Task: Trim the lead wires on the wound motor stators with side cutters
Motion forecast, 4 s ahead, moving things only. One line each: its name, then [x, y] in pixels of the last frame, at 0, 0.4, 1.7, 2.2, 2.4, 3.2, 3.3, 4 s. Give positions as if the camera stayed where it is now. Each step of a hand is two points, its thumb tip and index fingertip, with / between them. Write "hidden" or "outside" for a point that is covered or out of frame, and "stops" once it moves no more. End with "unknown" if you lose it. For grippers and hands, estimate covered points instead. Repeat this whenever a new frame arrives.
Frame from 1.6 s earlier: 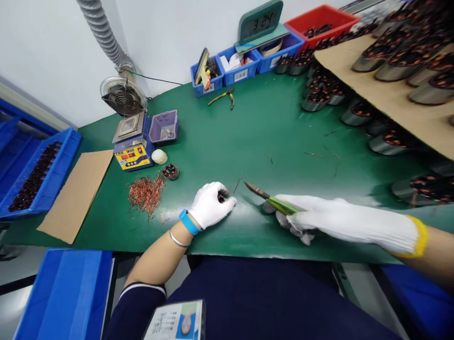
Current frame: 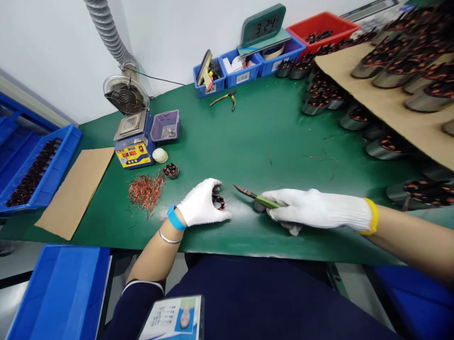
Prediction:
copper-wound motor stator: [218, 201] [214, 203] [223, 201] [224, 201] [217, 201] [215, 200] [214, 201] [284, 145]
green-handled side cutters: [264, 200] [276, 190] [258, 216] [254, 215] [268, 205] [276, 203] stops
left hand: [230, 214]/[223, 187] [196, 171]/[183, 161] [228, 195]/[227, 198] [228, 197]/[227, 197] [229, 208]/[221, 185] [218, 211]/[213, 196] [218, 212]/[213, 197] [211, 184]/[197, 161]
right hand: [266, 219]/[258, 210] [276, 204]/[266, 200] [259, 230]/[252, 228] [250, 228]/[249, 225] [263, 216]/[269, 214] [243, 190]/[242, 192] [247, 188]/[245, 188] [281, 156]/[285, 151]

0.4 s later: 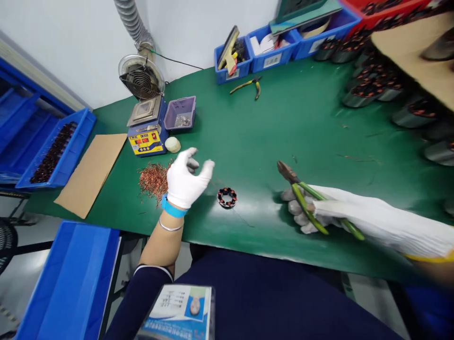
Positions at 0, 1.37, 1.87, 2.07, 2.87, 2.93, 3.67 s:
copper-wound motor stator: [227, 197] [235, 196] [236, 196] [229, 195] [226, 195] [226, 195] [316, 139]
green-handled side cutters: [301, 189] [275, 216] [271, 213] [287, 205] [297, 204] stops
left hand: [210, 162]/[196, 151] [242, 191]/[240, 193] [242, 192]/[240, 192] [242, 204]/[235, 179] [229, 206]/[225, 190] [229, 206]/[225, 191] [226, 177]/[211, 152]
right hand: [300, 204]/[285, 199] [275, 230]/[266, 226] [265, 226]/[263, 224] [279, 215]/[286, 214] [260, 186]/[257, 188] [265, 184]/[261, 184] [310, 151]/[315, 146]

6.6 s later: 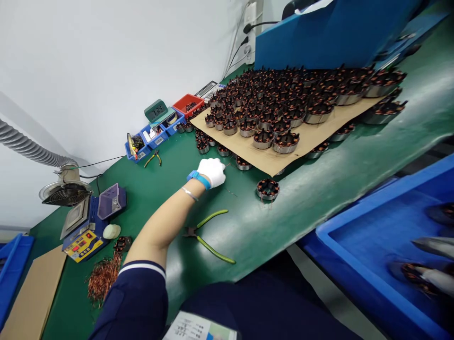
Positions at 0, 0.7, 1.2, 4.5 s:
green-handled side cutters: [201, 234] [201, 234] [203, 231] [221, 219]
copper-wound motor stator: [123, 246] [123, 246] [123, 246] [183, 249]
loose copper wire offcuts: [227, 189] hidden hidden [125, 256]
left hand: [221, 174]/[221, 171] [223, 188]/[203, 174] [216, 182]/[198, 169] [197, 262]/[170, 218]

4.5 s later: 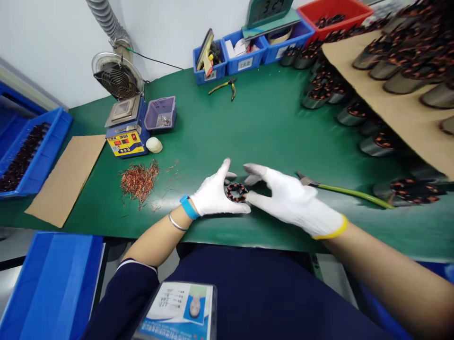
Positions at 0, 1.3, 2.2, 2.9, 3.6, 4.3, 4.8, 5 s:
copper-wound motor stator: [236, 193] [234, 194] [238, 191] [239, 196] [243, 198] [248, 202] stops
left hand: [248, 211]/[230, 158] [237, 208]/[235, 159] [245, 203]/[236, 162] [250, 213]/[242, 189] [256, 208]/[247, 194] [255, 208]/[252, 201] [253, 206]/[253, 205] [252, 206]/[252, 205]
right hand: [252, 190]/[248, 166] [255, 205]/[248, 179] [258, 205]/[254, 199] [252, 205]/[257, 200] [258, 199]/[264, 204] [260, 200]/[266, 201] [261, 199]/[265, 206] [262, 200]/[266, 210]

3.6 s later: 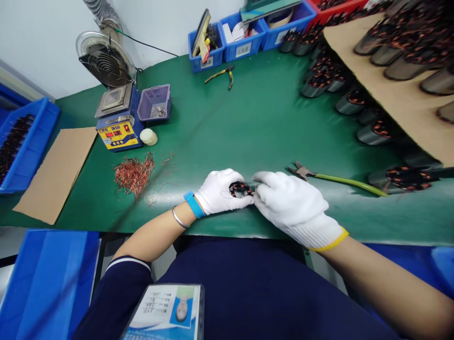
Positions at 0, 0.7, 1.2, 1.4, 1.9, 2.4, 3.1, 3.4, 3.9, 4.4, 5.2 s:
copper-wound motor stator: [240, 190] [246, 193] [247, 195] [247, 194] [245, 194] [246, 193] [245, 194] [246, 193] [244, 194] [241, 194] [257, 198]
left hand: [254, 199]/[244, 185] [252, 199]/[250, 192] [250, 197]/[250, 196] [249, 197]/[250, 196] [248, 196]/[248, 196] [247, 197]/[249, 194] [247, 199]/[249, 195] [247, 198]/[249, 194] [248, 197]/[245, 196] [256, 212]/[250, 174] [251, 217]/[248, 211]
right hand: [255, 190]/[261, 195] [257, 191]/[263, 192] [259, 190]/[262, 197] [260, 191]/[264, 200] [271, 199]/[252, 194] [257, 187]/[269, 200] [258, 197]/[259, 199] [251, 189]/[263, 202] [250, 203]/[261, 202] [246, 195]/[257, 206] [275, 203]/[282, 219]

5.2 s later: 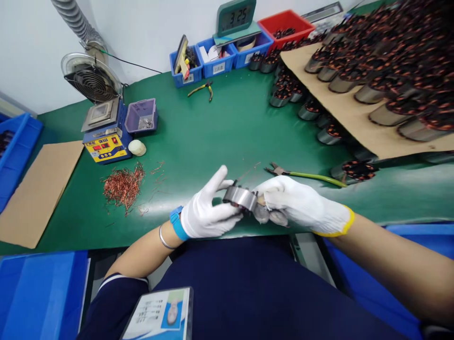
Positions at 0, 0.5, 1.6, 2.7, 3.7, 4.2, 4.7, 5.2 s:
copper-wound motor stator: [240, 198] [237, 197] [234, 207] [223, 186] [213, 189] [214, 190] [218, 189] [224, 180]
left hand: [238, 217]/[234, 211] [236, 197]/[240, 197] [246, 240]/[218, 221] [240, 196]/[210, 159] [221, 202]/[211, 157] [221, 201]/[212, 158] [223, 201]/[216, 161] [225, 207]/[221, 186]
right hand: [255, 201]/[263, 215] [247, 205]/[260, 217] [250, 203]/[261, 216] [226, 182]/[221, 176] [234, 199]/[230, 194] [229, 191]/[225, 182] [229, 186]/[228, 190] [236, 182]/[237, 188]

